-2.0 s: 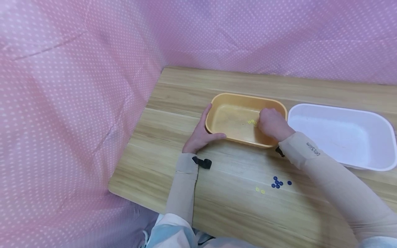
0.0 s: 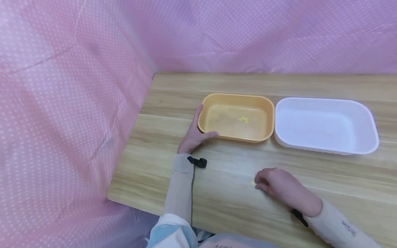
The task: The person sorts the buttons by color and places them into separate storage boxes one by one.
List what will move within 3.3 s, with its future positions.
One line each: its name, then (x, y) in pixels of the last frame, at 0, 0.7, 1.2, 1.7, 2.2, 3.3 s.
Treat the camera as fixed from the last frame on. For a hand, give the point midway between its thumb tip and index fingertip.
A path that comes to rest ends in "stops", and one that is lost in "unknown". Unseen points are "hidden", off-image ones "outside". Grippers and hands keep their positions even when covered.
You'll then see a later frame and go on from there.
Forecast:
small yellow button: hidden hidden (254, 184) (255, 161) (261, 136) hidden

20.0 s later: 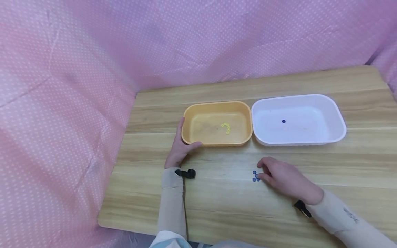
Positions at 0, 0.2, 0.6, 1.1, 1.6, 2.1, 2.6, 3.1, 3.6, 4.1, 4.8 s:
dark blue button: hidden hidden (260, 174) (260, 174) (260, 175) hidden hidden hidden (256, 168) (267, 148) (286, 115)

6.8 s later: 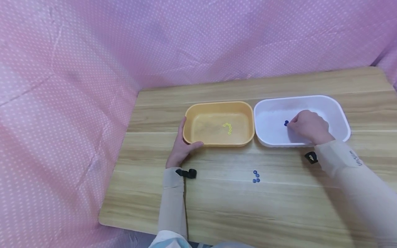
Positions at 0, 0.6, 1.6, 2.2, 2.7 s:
right hand: (293, 126) (294, 121) (255, 181) (257, 182) (260, 181)

